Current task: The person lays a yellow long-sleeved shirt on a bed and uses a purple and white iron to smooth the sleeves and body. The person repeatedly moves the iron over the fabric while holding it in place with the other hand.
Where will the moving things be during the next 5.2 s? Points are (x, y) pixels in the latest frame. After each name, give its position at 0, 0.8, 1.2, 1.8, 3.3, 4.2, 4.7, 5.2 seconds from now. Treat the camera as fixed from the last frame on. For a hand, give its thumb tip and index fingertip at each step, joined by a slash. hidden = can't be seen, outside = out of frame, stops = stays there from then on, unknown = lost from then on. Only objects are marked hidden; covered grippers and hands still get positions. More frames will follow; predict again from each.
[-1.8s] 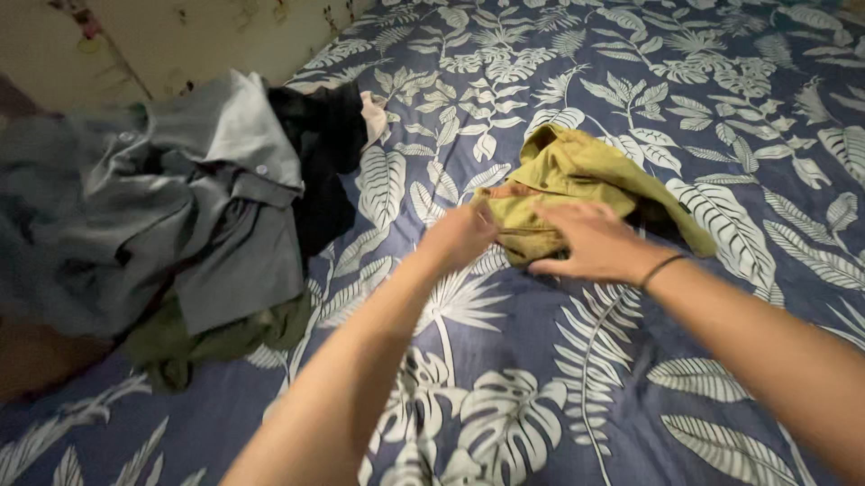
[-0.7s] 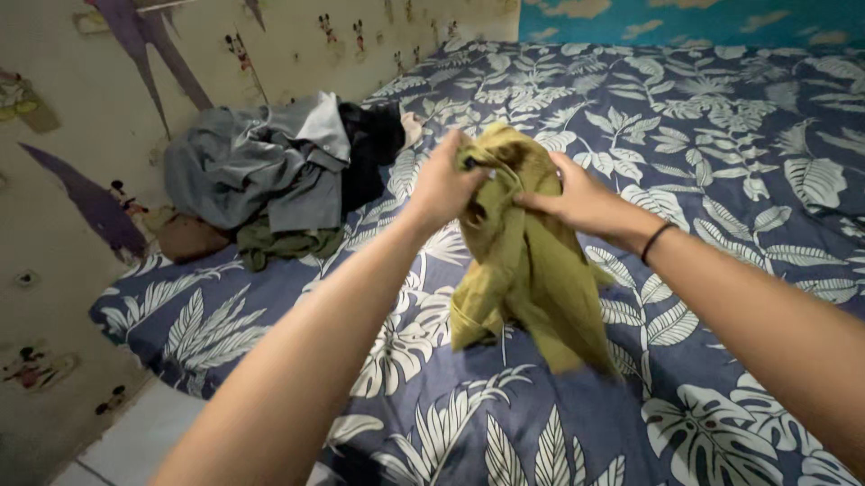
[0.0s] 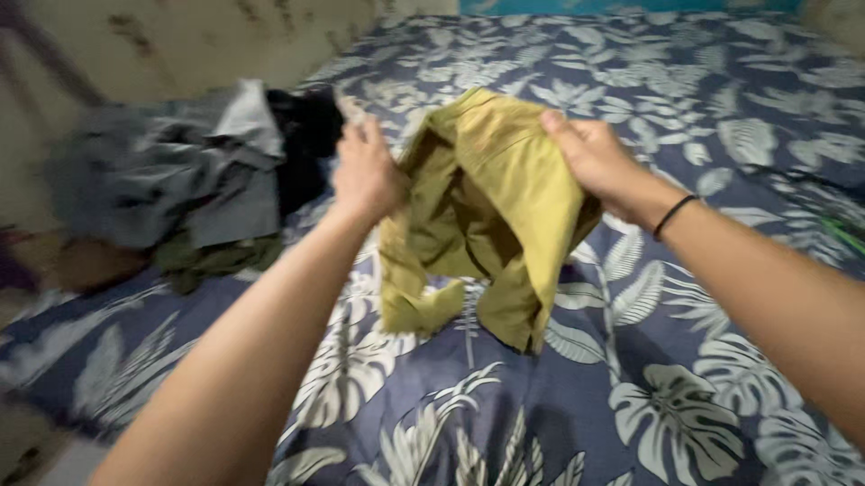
yellow long-sleeved shirt: (487, 209) (585, 256) (581, 270) (551, 217) (584, 226) (597, 273) (533, 222) (543, 243)
left hand: (401, 183)/(371, 126) (505, 211)/(474, 227) (475, 245)/(464, 250) (414, 130)/(400, 135) (488, 243)/(470, 264) (471, 167)/(468, 170) (407, 63)/(399, 85) (502, 167)/(485, 137)
right hand: (550, 117)/(532, 148) (599, 246)/(621, 193) (640, 257)/(642, 229) (660, 205)/(670, 224) (772, 91)/(746, 93) (837, 182)/(835, 200) (844, 148)/(847, 164) (644, 189)/(670, 163)

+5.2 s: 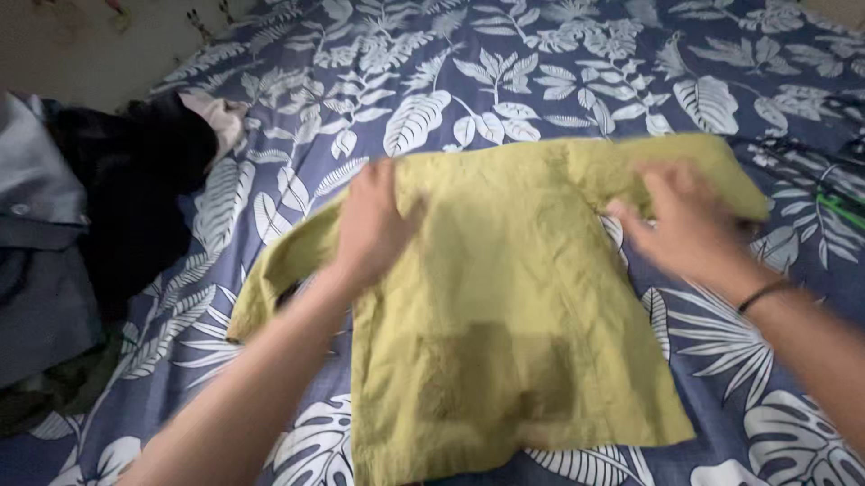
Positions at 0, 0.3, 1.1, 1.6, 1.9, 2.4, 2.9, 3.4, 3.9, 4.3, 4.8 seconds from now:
yellow long-sleeved shirt: (493, 297) (490, 290) (490, 290) (494, 334) (498, 330) (501, 321) (477, 318) (486, 324) stops
left hand: (422, 201)/(392, 159) (382, 305)/(333, 294) (348, 373)/(323, 345) (431, 231)/(422, 211) (445, 204)/(440, 190) (499, 197)/(487, 180) (596, 270)/(582, 224) (636, 304)/(636, 259) (643, 314)/(651, 265) (692, 329)/(694, 288) (685, 293)/(683, 262)
right hand: (611, 207)/(638, 167) (608, 306)/(640, 320) (740, 314)/(721, 310) (798, 247)/(813, 241) (822, 253)/(831, 236) (751, 222)/(762, 205) (641, 267)/(645, 228) (698, 288)/(710, 246) (756, 340)/(795, 296) outside outside

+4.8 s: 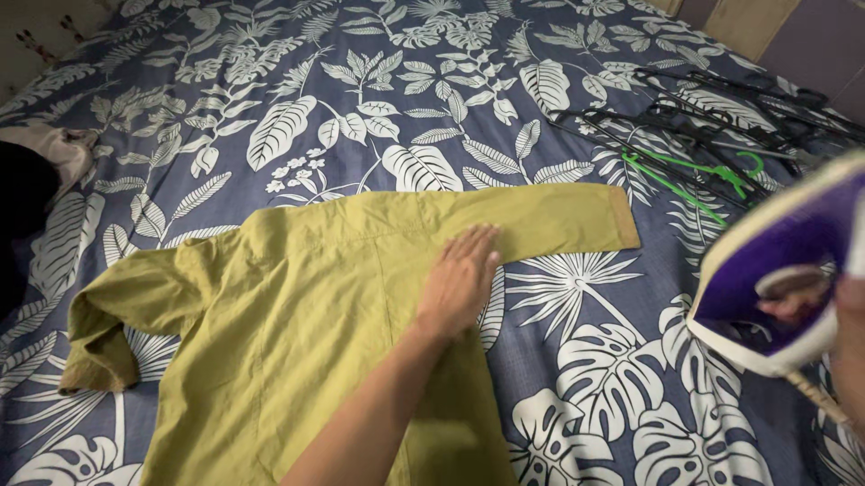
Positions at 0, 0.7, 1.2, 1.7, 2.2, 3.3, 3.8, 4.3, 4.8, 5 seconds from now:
purple and white iron: (784, 277) (561, 251) (566, 247) (622, 248) (639, 262) (637, 233) (645, 265) (616, 217) (619, 239) (599, 237)
left hand: (495, 256)/(495, 228) (473, 242)/(454, 202) (482, 254)/(478, 213) (485, 256)/(482, 216) (515, 250)/(508, 212) (550, 240)/(544, 201) (548, 247)/(541, 208) (528, 234)/(519, 195) (459, 242)/(461, 209) (427, 242)/(425, 206)
right hand: (754, 264)/(773, 268) (525, 210)/(528, 199) (535, 200)/(542, 198) (594, 202)/(603, 199) (609, 211)/(612, 207) (610, 180)/(623, 182) (612, 217)/(617, 214) (586, 173)/(591, 169) (575, 204)/(582, 199) (558, 206)/(565, 199)

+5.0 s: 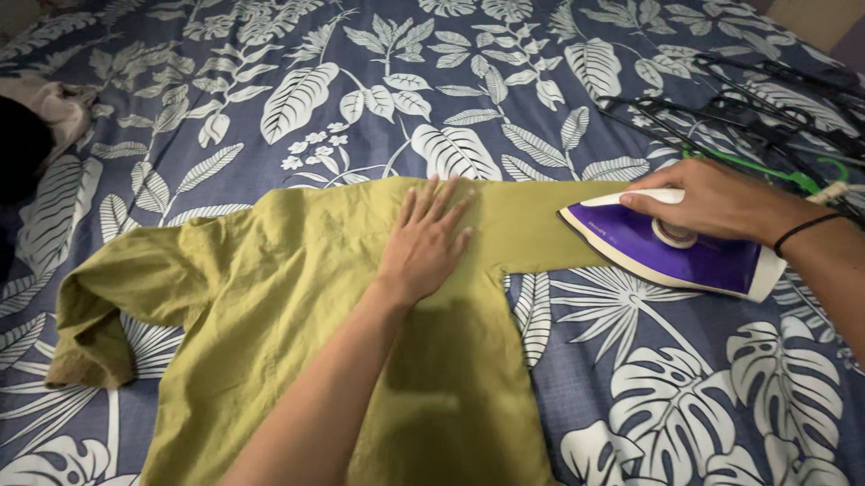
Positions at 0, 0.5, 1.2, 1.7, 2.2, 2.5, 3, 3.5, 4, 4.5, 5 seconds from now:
purple and white iron: (672, 243) (586, 226) (536, 232) (547, 253) (525, 221) (545, 248) (619, 252) (643, 247) (539, 246) (644, 246) (584, 259)
left hand: (469, 233)/(469, 193) (441, 214)/(413, 173) (436, 229)/(424, 193) (435, 234)/(422, 193) (437, 233)/(423, 191) (437, 237)/(424, 195) (438, 244)/(431, 208) (441, 240)/(427, 203) (436, 239)/(423, 201) (444, 242)/(423, 200) (442, 241)/(423, 200)
right hand: (626, 204)/(629, 195) (537, 195)/(544, 184) (481, 203)/(493, 192) (494, 227)/(513, 213) (477, 188)/(492, 178) (495, 223)/(505, 211) (590, 244)/(593, 223) (607, 234)/(633, 229) (493, 239)/(529, 228) (605, 230)/(624, 226) (543, 238)/(557, 208)

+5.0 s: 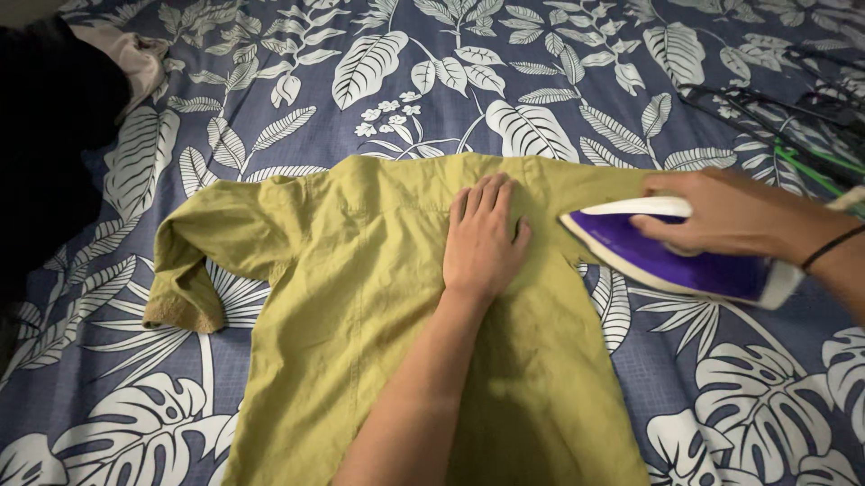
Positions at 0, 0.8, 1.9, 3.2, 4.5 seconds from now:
purple and white iron: (676, 251) (595, 222) (657, 234) (781, 263) (797, 293)
left hand: (524, 222)/(508, 179) (525, 222)/(513, 179) (533, 224)/(524, 172) (614, 247)/(590, 192) (711, 272)/(721, 243)
right hand: (635, 226)/(646, 197) (560, 175)/(567, 165) (633, 180)/(654, 180) (765, 203)/(779, 204) (773, 229)/(794, 230)

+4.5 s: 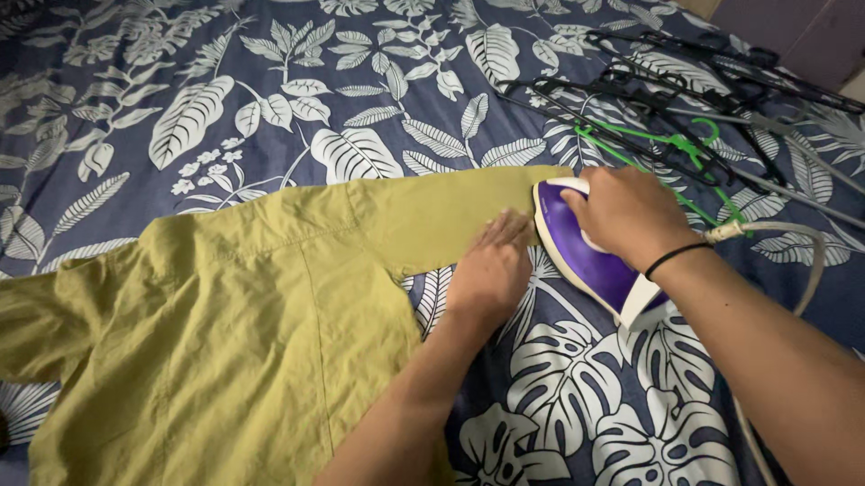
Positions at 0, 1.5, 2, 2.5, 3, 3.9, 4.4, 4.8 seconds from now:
purple and white iron: (597, 251) (531, 216) (534, 238) (464, 250) (402, 233) (399, 248) (407, 259) (366, 286)
left hand: (525, 249)/(528, 221) (476, 233)/(454, 187) (409, 240)/(415, 211) (357, 250)/(328, 203) (349, 251)/(319, 204) (346, 252)/(320, 206) (333, 267)/(318, 220) (286, 272)/(279, 227)
right hand: (563, 199)/(586, 195) (493, 164)/(513, 161) (485, 200)/(493, 190) (412, 222)/(430, 210) (355, 198)/(377, 188) (357, 212)/(381, 202) (358, 216)/(377, 207) (308, 237)/(338, 228)

